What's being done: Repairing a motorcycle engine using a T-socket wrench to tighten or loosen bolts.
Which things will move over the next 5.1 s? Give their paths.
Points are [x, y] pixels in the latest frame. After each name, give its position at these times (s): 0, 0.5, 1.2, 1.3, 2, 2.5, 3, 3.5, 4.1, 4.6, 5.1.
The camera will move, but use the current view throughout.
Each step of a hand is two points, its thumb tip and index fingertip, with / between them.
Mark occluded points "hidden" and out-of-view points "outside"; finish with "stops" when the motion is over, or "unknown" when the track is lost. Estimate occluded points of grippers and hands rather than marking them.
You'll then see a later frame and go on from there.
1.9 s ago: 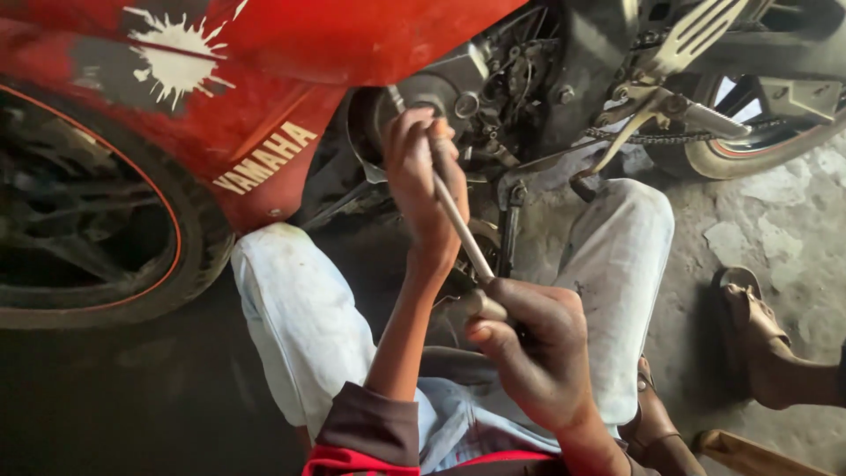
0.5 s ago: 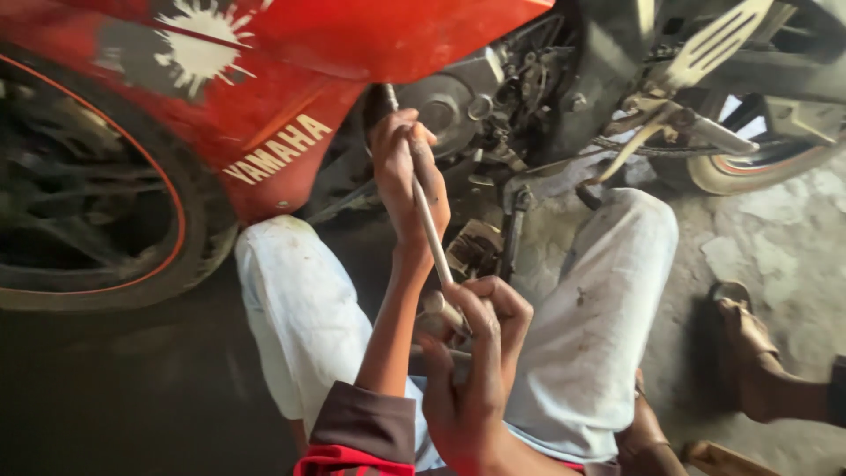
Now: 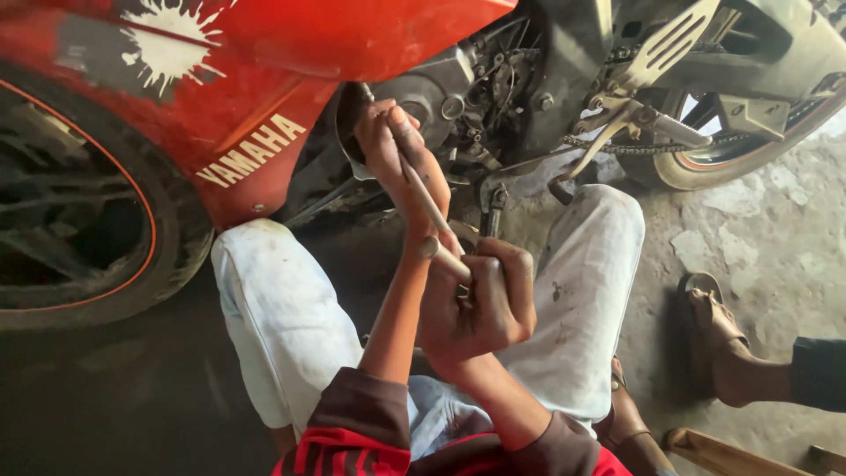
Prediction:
metal T-handle socket wrench: [422, 194] [426, 185] [411, 158] [420, 158] [410, 165] [393, 143] [401, 180] [393, 203] [403, 211] [400, 218] [408, 207]
left hand: [397, 106]/[407, 108] [418, 120]/[411, 118] [489, 175]/[495, 217] [494, 167]/[505, 213] [432, 182]/[467, 231] [286, 260]/[384, 224] [420, 176]/[420, 139] [421, 121]/[418, 127] [426, 124]/[422, 111] [428, 127]/[427, 120] [440, 126]/[431, 118]
right hand: [444, 233]/[458, 259] [471, 216]/[467, 243] [468, 217]/[475, 211] [464, 214]/[471, 208] [467, 197]/[486, 225] [420, 159]/[489, 181] [386, 230]/[414, 208] [497, 318]/[460, 193] [427, 347]/[430, 270] [394, 374]/[384, 264] [467, 347]/[458, 238]

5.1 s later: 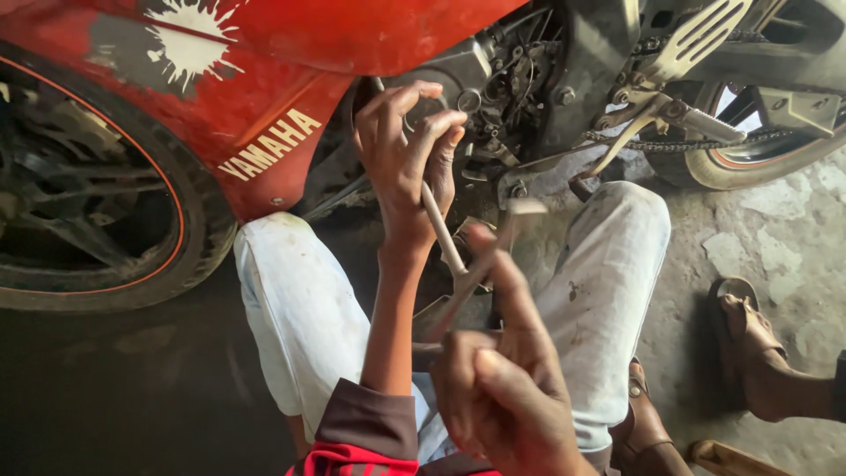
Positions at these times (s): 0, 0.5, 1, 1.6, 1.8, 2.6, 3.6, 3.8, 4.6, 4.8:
metal T-handle socket wrench: [431, 205] [429, 202] [424, 210] [440, 203] [432, 203] [432, 202] [412, 204] [387, 199] [430, 200] [437, 204]
left hand: [467, 122]/[459, 114] [460, 118]/[456, 114] [459, 122]/[457, 119] [478, 127]/[465, 114] [462, 122]/[454, 111] [456, 119]/[433, 91] [433, 115]/[418, 87] [405, 108]/[402, 83] [451, 125]/[455, 92] [451, 123]/[455, 91]
right hand: [486, 352]/[481, 238] [437, 362]/[438, 282] [411, 366]/[415, 297] [423, 380]/[440, 282] [447, 370]/[445, 283] [465, 346]/[497, 241] [546, 331]/[538, 196] [492, 352]/[483, 200] [424, 340]/[424, 269] [519, 307]/[497, 242]

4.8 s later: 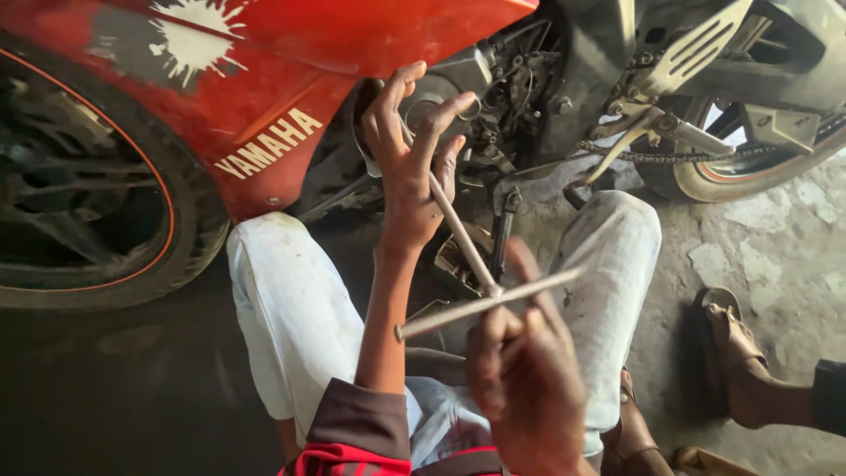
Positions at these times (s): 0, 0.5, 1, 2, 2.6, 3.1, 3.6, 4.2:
metal T-handle socket wrench: [447, 210] [431, 219] [425, 216] [441, 209] [424, 217] [432, 219] [435, 219] [425, 220]
left hand: [462, 130]/[468, 99] [445, 125]/[455, 102] [447, 122]/[454, 99] [455, 126]/[461, 98] [444, 122]/[448, 109] [450, 127]/[450, 108] [452, 127]/[459, 107] [444, 130]/[450, 110]
right hand: [530, 314]/[505, 249] [392, 397]/[372, 315] [451, 377]/[429, 258] [466, 361]/[457, 279] [514, 381]/[496, 256] [436, 381]/[466, 282] [397, 417]/[405, 330] [386, 420]/[406, 303]

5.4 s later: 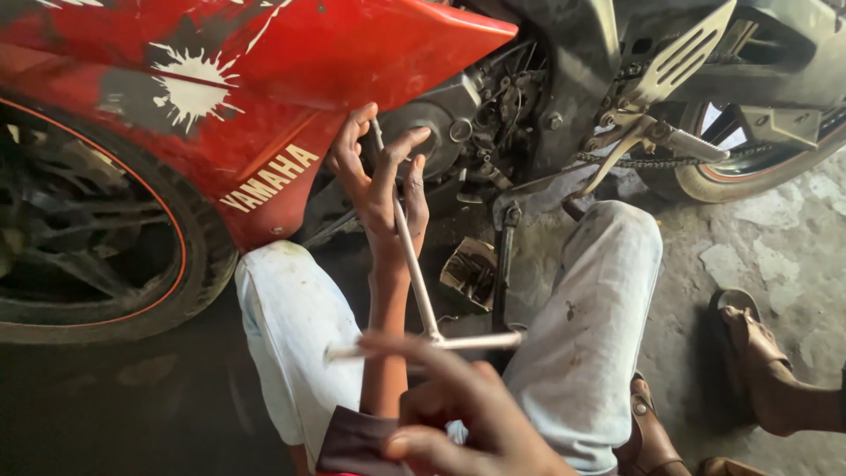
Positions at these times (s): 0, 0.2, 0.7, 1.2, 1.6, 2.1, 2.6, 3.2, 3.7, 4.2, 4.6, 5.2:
metal T-handle socket wrench: [407, 245] [401, 246] [413, 247] [431, 238] [412, 248] [433, 241] [408, 239] [413, 236] [407, 242] [439, 238] [440, 239] [437, 226]
left hand: [423, 154]/[423, 136] [420, 154]/[418, 135] [425, 156]/[417, 132] [438, 152]/[401, 119] [423, 156]/[402, 124] [434, 156]/[388, 118] [414, 157]/[363, 114] [414, 155]/[361, 114] [413, 156]/[359, 112] [442, 162]/[387, 122] [448, 162]/[382, 120] [446, 160]/[372, 115]
right hand: [402, 432]/[388, 329] [387, 446]/[403, 413] [396, 452]/[395, 320] [442, 393]/[468, 288] [397, 445]/[402, 333] [430, 390]/[452, 309] [440, 383]/[461, 287] [448, 371]/[465, 276] [414, 421]/[360, 348] [486, 370]/[488, 293] [555, 323]/[559, 244] [483, 354]/[479, 324]

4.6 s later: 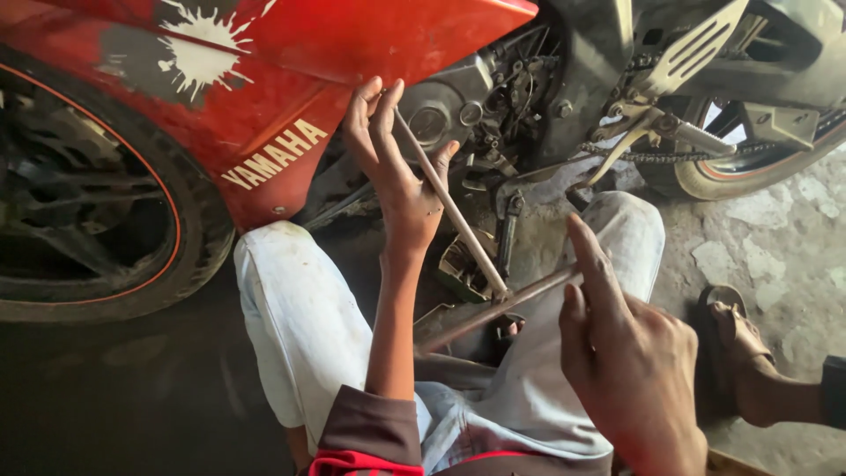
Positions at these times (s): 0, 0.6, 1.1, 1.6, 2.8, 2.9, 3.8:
metal T-handle socket wrench: [452, 212] [449, 198] [429, 190] [419, 201] [447, 201] stops
left hand: [462, 134]/[398, 85] [459, 132]/[387, 81] [449, 120]/[362, 72] [442, 126]/[360, 77] [458, 133]/[371, 87] [454, 134]/[370, 89] [458, 141]/[362, 91]
right hand: [565, 298]/[573, 219] [491, 329]/[489, 298] [508, 332]/[502, 264] [479, 321]/[472, 220] [507, 316]/[540, 222] [526, 313]/[555, 211] [539, 326]/[561, 247]

